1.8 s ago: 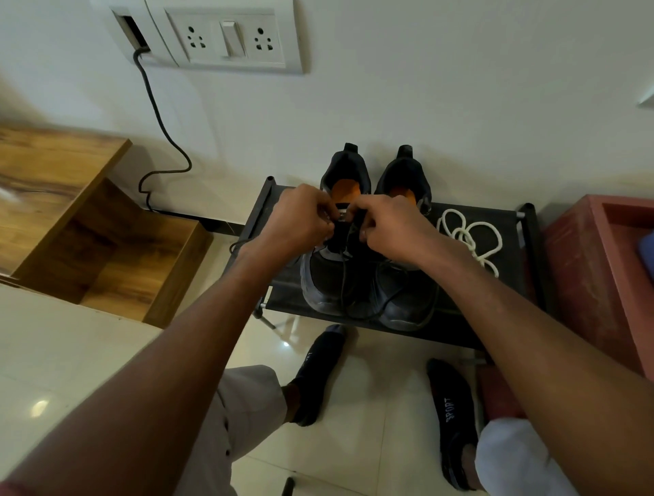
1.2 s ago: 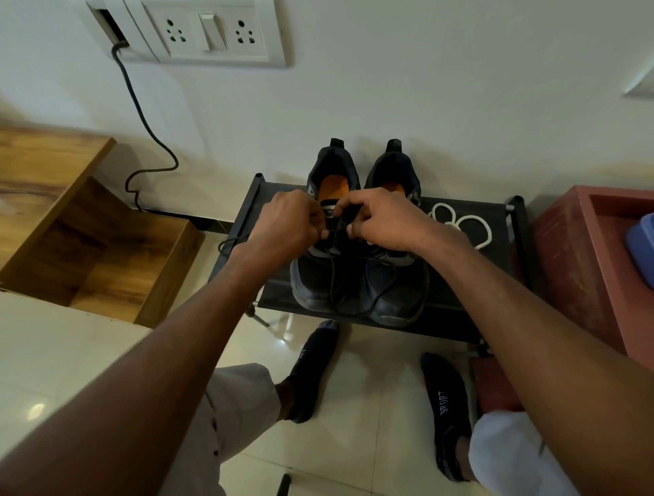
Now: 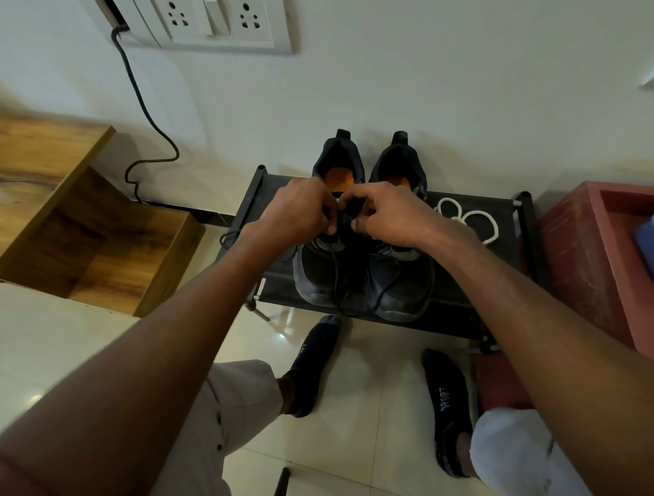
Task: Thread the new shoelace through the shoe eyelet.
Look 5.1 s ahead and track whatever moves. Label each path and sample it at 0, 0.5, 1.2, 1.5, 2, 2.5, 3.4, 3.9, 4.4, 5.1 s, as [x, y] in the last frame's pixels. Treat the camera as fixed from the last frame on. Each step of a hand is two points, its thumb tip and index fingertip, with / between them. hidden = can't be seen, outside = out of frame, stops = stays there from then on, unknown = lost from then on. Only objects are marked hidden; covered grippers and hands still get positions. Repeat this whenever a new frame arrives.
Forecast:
black shoelace: [336, 223] [339, 229] [342, 210] [411, 109] [367, 172] [466, 47] [340, 212] [354, 222] [337, 177] [328, 192]
left hand: [323, 229]/[332, 229] [330, 232]/[335, 230] [336, 200]/[335, 201] [351, 164]/[351, 183] [392, 114]/[378, 152] [345, 198]/[361, 194] [321, 228]/[311, 223] [305, 234]/[296, 227] [319, 139]/[330, 150] [323, 169]/[321, 179]
right hand: [354, 222]/[336, 203] [357, 230]/[355, 211] [356, 207]/[369, 220] [466, 31]/[454, 38] [365, 190]/[342, 187] [480, 3]/outside [351, 199]/[361, 217] [393, 202]/[392, 216] [356, 146]/[350, 161] [361, 197]/[354, 177]

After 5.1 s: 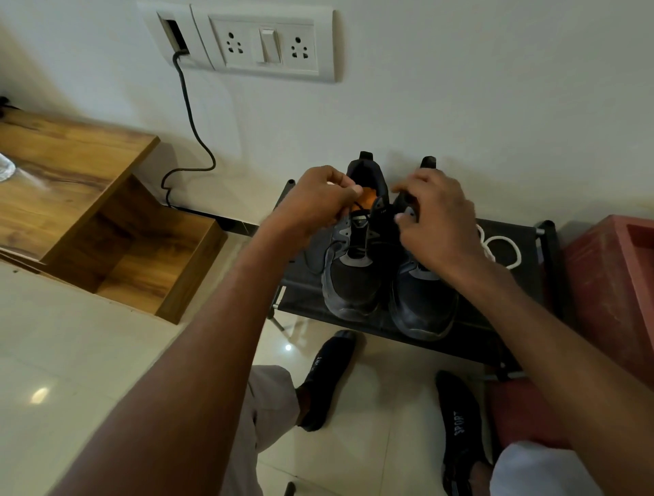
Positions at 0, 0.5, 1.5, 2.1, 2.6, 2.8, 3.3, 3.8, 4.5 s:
black shoelace: [361, 210] [368, 212] [353, 223] [350, 230] [349, 228] [348, 228] [345, 223] [345, 222] [341, 168]
left hand: [358, 188]/[356, 197] [360, 196]/[359, 204] [331, 230]/[351, 201] [327, 229]/[346, 200] [328, 234]/[343, 195] [329, 233]/[331, 208] [339, 214]/[333, 217] [347, 222]/[328, 220] [327, 116]/[331, 125]
right hand: [392, 216]/[386, 197] [367, 221]/[368, 197] [361, 218]/[356, 213] [354, 228]/[352, 223] [352, 227]/[352, 223] [355, 231]/[347, 230] [346, 258]/[351, 224] [351, 262]/[359, 216] [354, 263]/[360, 218]

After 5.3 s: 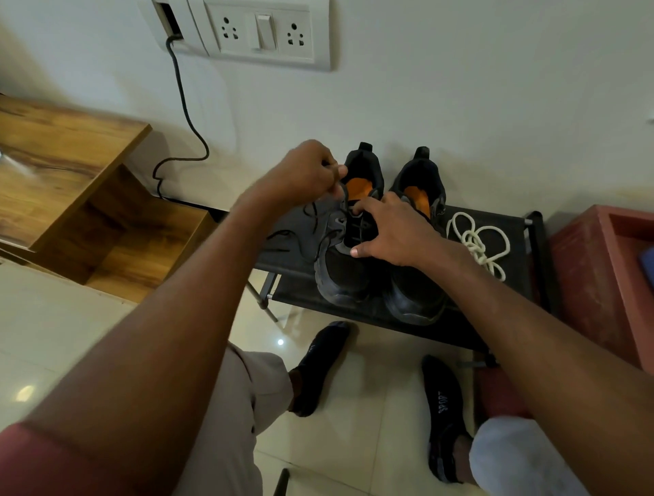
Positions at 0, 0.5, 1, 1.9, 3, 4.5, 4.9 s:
black shoelace: [337, 202] [317, 212] [366, 179] [360, 183] [359, 210] [363, 220] [368, 208]
left hand: [341, 173]/[331, 189] [312, 159]/[304, 164] [353, 138]/[358, 152] [344, 188]/[335, 201] [345, 208]/[353, 214] [352, 218]/[359, 232] [359, 203]/[365, 201]
right hand: [351, 254]/[356, 208] [323, 241]/[326, 233] [388, 145]/[393, 145] [394, 162]/[394, 166] [390, 212]/[365, 202] [383, 216]/[389, 187] [383, 207]/[390, 184]

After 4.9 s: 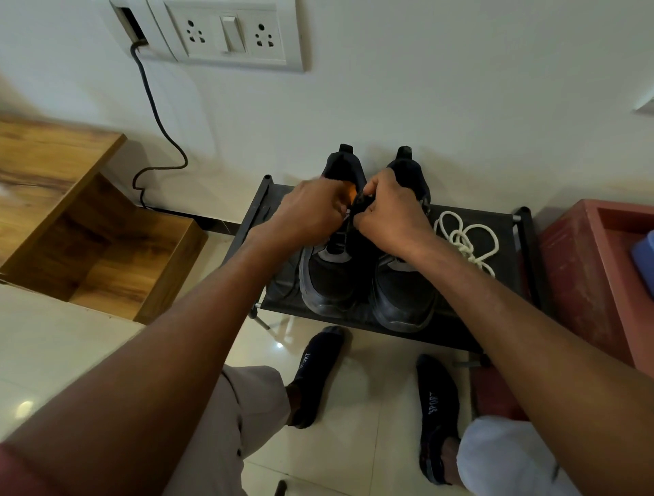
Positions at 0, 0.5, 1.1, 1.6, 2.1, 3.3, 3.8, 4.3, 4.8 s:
black shoelace: [349, 213] [369, 139] [366, 134] [340, 228] [337, 226] [340, 194] [345, 203] [335, 210] [329, 217]
left hand: [340, 209]/[347, 206] [360, 148]/[365, 155] [352, 205]/[360, 190] [323, 238]/[309, 232] [298, 225]/[295, 225] [343, 176]/[349, 187] [345, 198]/[344, 208] [305, 213]/[338, 202] [299, 215]/[328, 205]
right hand: [365, 212]/[371, 187] [421, 134]/[402, 114] [418, 102]/[395, 103] [357, 228]/[356, 225] [365, 226]/[364, 227] [363, 164]/[364, 150] [349, 190]/[343, 190] [348, 199]/[340, 196] [336, 215]/[330, 211]

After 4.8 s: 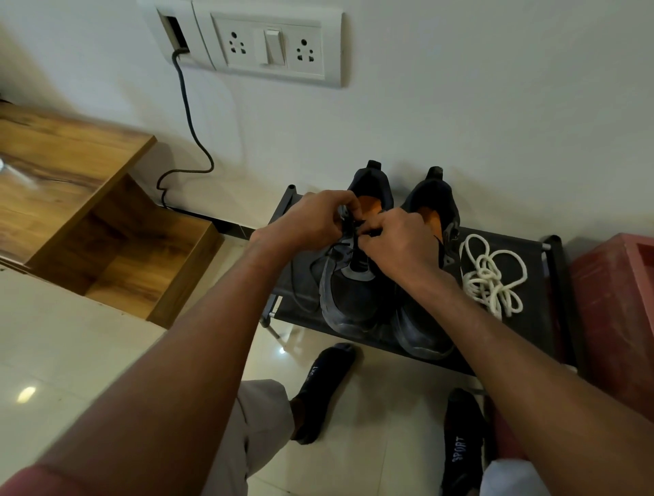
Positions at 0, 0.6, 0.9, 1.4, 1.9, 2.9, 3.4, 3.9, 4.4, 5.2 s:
black shoelace: [356, 233] [355, 233] [354, 234] [352, 234] [350, 225] [349, 145] [353, 204] [316, 207] [359, 239] [376, 210]
left hand: [326, 230]/[356, 222] [327, 233]/[355, 222] [328, 232]/[355, 219] [332, 236]/[338, 231] [345, 216]/[338, 218] [345, 116]/[355, 135] [355, 219]/[341, 222] [296, 210]/[289, 211] [346, 154]/[346, 160] [370, 205]/[372, 208]
right hand: [363, 232]/[357, 227] [360, 233]/[355, 229] [358, 232]/[354, 226] [359, 231]/[353, 225] [358, 252]/[362, 209] [358, 204]/[350, 189] [364, 202]/[353, 196] [323, 250]/[334, 259] [372, 191]/[365, 197] [385, 187]/[385, 191]

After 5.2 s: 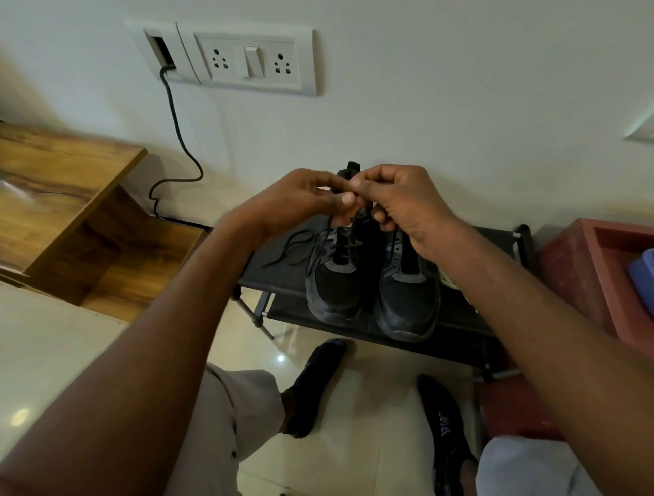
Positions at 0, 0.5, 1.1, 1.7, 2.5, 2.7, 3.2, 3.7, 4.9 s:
black shoelace: [350, 205] [355, 213] [351, 216] [345, 222] [352, 226] [353, 227] [353, 228] [355, 227] [386, 160]
left hand: [344, 200]/[348, 203] [352, 199]/[352, 206] [347, 211]/[344, 217] [339, 217]/[342, 218] [349, 225]/[346, 230] [347, 225]/[348, 232] [351, 226]/[350, 229] [346, 228]/[349, 238] [394, 141]/[396, 141]
right hand: [358, 183]/[358, 187] [365, 196]/[362, 193] [370, 199]/[359, 193] [377, 227]/[356, 214] [372, 227]/[358, 213] [376, 227]/[357, 214] [376, 225]/[358, 206] [367, 230]/[365, 210] [379, 202]/[374, 194]

